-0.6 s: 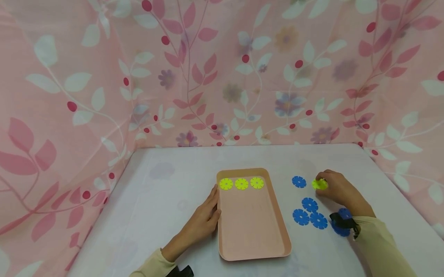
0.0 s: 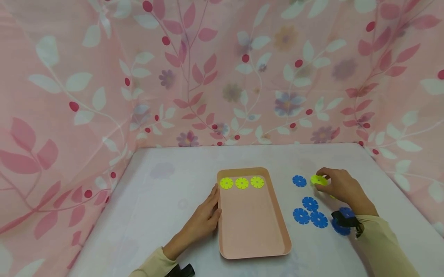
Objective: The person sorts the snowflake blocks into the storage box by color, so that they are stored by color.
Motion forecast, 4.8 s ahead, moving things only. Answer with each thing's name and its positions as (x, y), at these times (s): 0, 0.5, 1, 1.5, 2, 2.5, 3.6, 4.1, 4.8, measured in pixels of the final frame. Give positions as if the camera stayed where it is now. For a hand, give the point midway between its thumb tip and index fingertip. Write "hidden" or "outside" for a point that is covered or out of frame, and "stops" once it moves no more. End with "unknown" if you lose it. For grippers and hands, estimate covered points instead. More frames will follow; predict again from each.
yellow snowflake block: (319, 180) (317, 176) (311, 173) (302, 174) (289, 173) (281, 174) (252, 181) (246, 186) (235, 190)
right hand: (315, 184) (314, 180) (310, 177) (301, 178) (289, 177) (279, 177) (250, 185) (243, 189) (232, 192)

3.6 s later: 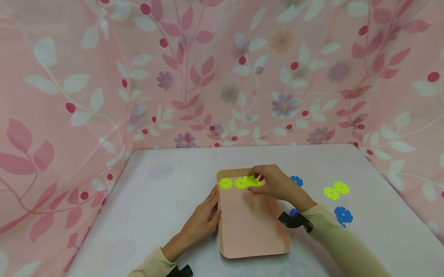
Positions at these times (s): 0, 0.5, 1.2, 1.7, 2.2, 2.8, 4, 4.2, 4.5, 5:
yellow snowflake block: (249, 182) (244, 186) (232, 190) (230, 192) (229, 195) stops
right hand: (247, 185) (241, 190) (230, 192) (228, 195) (227, 198) (229, 199) (250, 175) (264, 171) (284, 172) (312, 175)

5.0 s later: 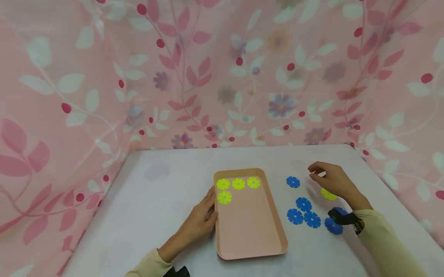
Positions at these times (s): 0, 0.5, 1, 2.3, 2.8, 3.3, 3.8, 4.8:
yellow snowflake block: (338, 187) (338, 187) (338, 187) (339, 187) (338, 185) (329, 177) (322, 173) (306, 170)
right hand: (309, 175) (333, 181) (342, 187) (337, 194) (336, 190) (326, 181) (321, 179) (305, 176)

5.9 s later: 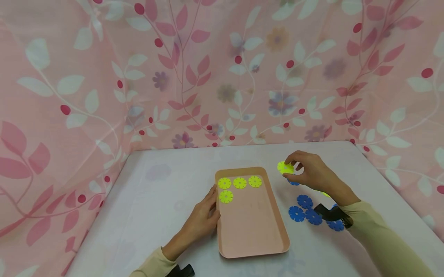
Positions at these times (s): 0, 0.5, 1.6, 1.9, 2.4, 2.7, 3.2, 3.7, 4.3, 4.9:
yellow snowflake block: (285, 168) (274, 171) (249, 181) (245, 184) (243, 189) (242, 193) stops
right hand: (285, 172) (272, 177) (246, 187) (242, 189) (242, 194) (240, 196) (241, 199) (241, 197) (241, 196) (246, 189)

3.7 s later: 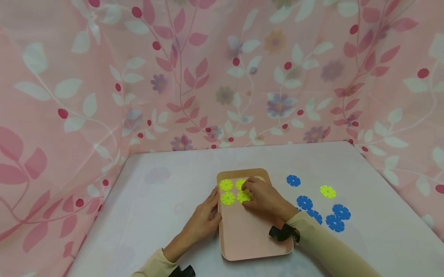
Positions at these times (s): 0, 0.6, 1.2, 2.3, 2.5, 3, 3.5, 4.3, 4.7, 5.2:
right hand: (241, 199) (240, 197) (246, 190) (290, 177) (298, 177) (308, 177) (322, 184) (326, 195) stops

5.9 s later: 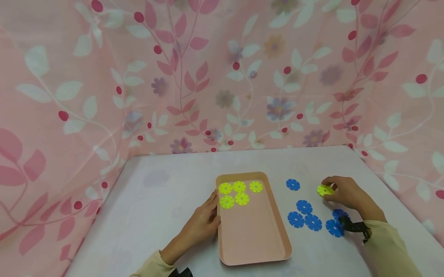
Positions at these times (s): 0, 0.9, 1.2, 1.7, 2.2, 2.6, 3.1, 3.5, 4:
yellow snowflake block: (325, 190) (318, 183) (316, 182) (311, 179) (304, 180) (296, 182) (286, 184) (279, 187) (275, 188)
right hand: (323, 194) (316, 188) (315, 185) (311, 184) (304, 185) (295, 187) (285, 190) (278, 192) (273, 194)

